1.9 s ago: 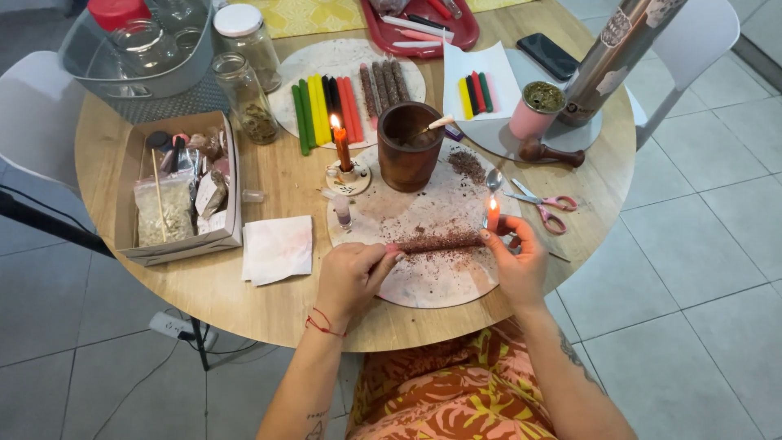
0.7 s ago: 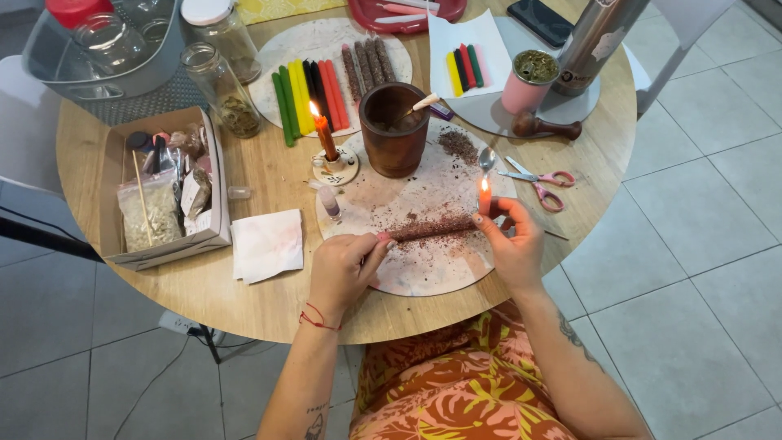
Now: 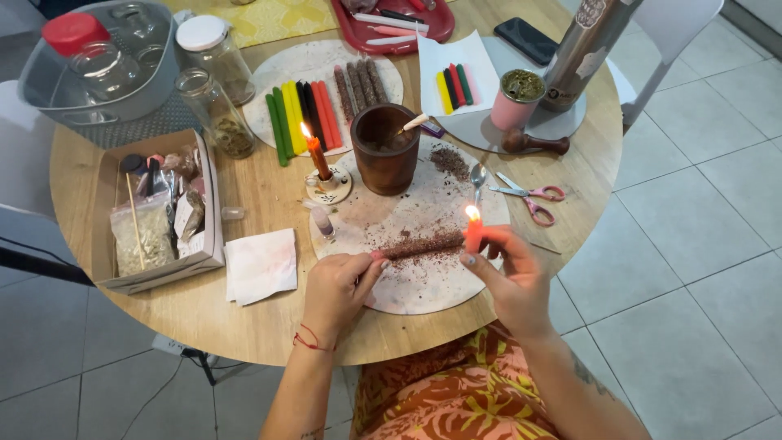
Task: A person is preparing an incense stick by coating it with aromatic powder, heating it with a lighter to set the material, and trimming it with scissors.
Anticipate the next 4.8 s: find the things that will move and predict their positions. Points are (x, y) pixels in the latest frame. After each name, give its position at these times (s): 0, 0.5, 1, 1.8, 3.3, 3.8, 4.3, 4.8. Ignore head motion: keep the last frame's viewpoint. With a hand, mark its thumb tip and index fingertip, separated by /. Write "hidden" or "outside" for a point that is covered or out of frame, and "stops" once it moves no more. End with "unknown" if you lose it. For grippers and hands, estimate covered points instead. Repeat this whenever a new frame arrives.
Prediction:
short pink candle: (473, 238) (483, 281) (471, 226) (472, 224) (477, 220) (463, 219) (447, 175) (438, 181)
left hand: (384, 262)/(364, 280) (383, 263)/(365, 280) (382, 262)/(369, 276) (385, 265)/(372, 277) (387, 263)/(376, 272) (459, 240)/(451, 210) (453, 186)/(447, 174) (439, 191)/(439, 170)
right hand: (454, 254)/(464, 246) (472, 297)/(477, 279) (462, 233)/(472, 224) (463, 237)/(472, 227) (467, 233)/(481, 217) (452, 240)/(472, 219) (556, 207)/(550, 200) (552, 213)/(551, 197)

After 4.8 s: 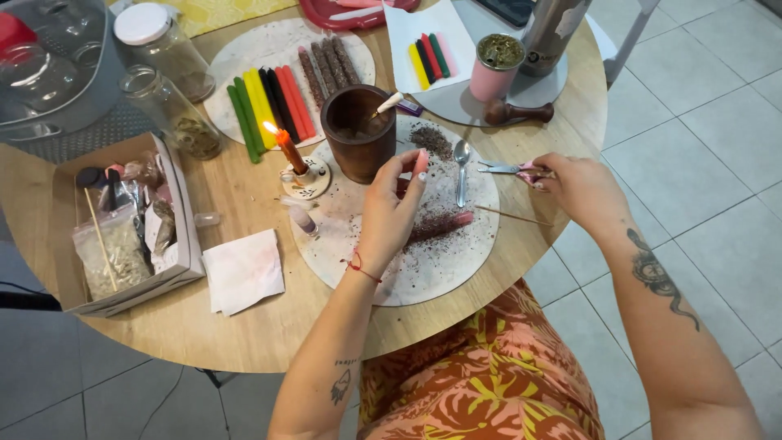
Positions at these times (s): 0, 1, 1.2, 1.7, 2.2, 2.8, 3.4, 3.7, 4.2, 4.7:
short pink candle: (420, 164) (411, 162) (413, 160) (410, 161) (412, 163) (410, 164) (428, 181) (402, 170) (427, 174) (422, 141)
pink-handled scissors: (518, 171) (505, 151) (480, 162) (446, 175) (450, 173) (453, 175) (454, 164) (492, 149) (515, 154) (524, 164)
left hand: (422, 174)/(420, 151) (417, 165)/(419, 152) (420, 165)/(421, 148) (414, 164)/(417, 147) (417, 165)/(418, 150) (414, 163)/(419, 147) (422, 189)/(430, 149) (405, 179)/(400, 143) (431, 178)/(427, 174) (412, 232)/(397, 200)
right hand: (542, 183)/(539, 167) (526, 168)/(510, 143) (498, 176)/(479, 148) (469, 200)/(452, 169) (469, 191)/(450, 165) (467, 188)/(450, 165) (470, 189)/(462, 157) (501, 177)/(503, 140) (524, 172)/(521, 151) (424, 157)/(429, 138)

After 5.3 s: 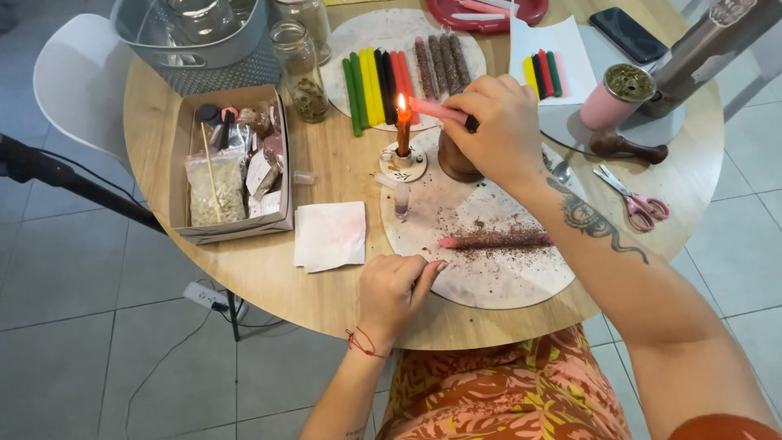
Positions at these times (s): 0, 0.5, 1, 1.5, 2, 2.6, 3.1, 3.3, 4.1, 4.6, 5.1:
short pink candle: (437, 111) (434, 114) (446, 100) (554, 188) (562, 234) (535, 230) (534, 227) stops
left hand: (439, 262)/(414, 285) (430, 253)/(430, 246) (426, 251)/(436, 239) (432, 245)/(425, 258) (449, 256)/(444, 233) (452, 253)/(443, 241) (456, 246)/(440, 245) stops
right hand: (443, 115)/(447, 108) (438, 117)/(441, 115) (452, 120)/(458, 108) (548, 208)/(564, 194) (569, 240)/(570, 228) (552, 229)/(549, 222) (548, 218)/(544, 217) (569, 213)/(545, 220) (555, 210)/(542, 218) stops

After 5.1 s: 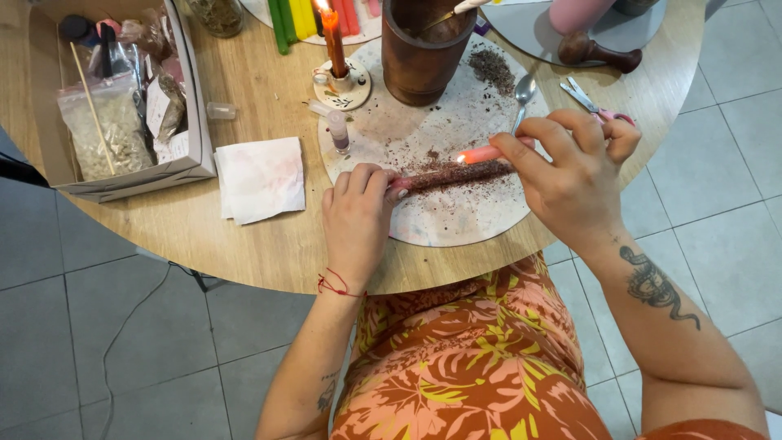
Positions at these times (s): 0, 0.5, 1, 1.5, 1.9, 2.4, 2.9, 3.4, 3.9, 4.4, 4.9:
short pink candle: (486, 154) (482, 156) (483, 153) (482, 155) stops

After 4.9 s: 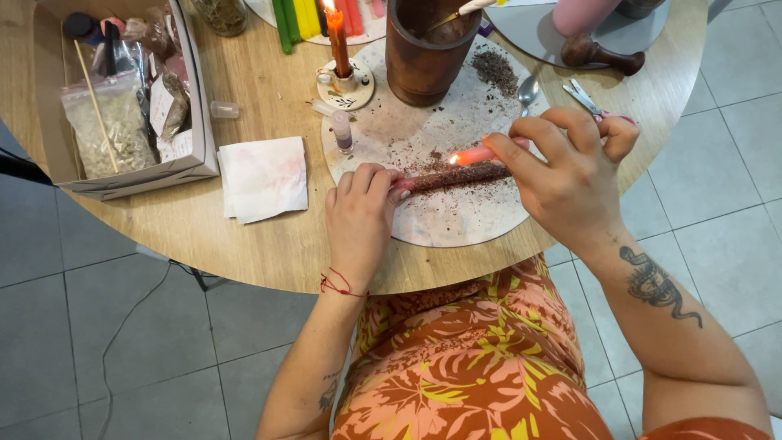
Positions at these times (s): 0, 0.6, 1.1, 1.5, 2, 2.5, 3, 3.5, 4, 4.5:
short pink candle: (480, 154) (479, 154) (473, 155) (470, 156) (468, 157) (466, 155) (465, 156) (470, 155) (466, 155) (461, 157)
right hand: (511, 129)/(493, 143) (506, 131)/(488, 141) (515, 132)/(484, 144) (516, 134)/(481, 143) (511, 134)/(479, 143) (508, 131)/(478, 143) (505, 131)/(477, 143) (513, 130)/(481, 143) (510, 133)/(478, 143) (505, 132)/(472, 143)

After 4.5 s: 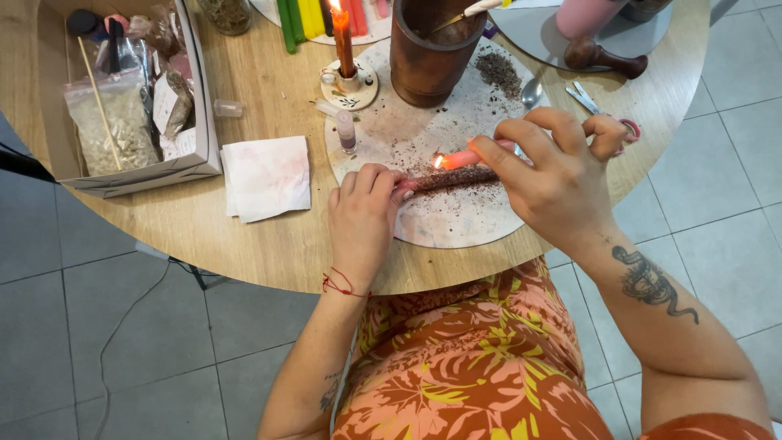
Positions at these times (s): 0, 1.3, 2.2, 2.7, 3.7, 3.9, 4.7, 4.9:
right hand: (510, 133)/(477, 144) (499, 136)/(474, 146) (502, 136)/(473, 147) (493, 136)/(469, 146) (494, 135)/(470, 146) (501, 134)/(471, 146) stops

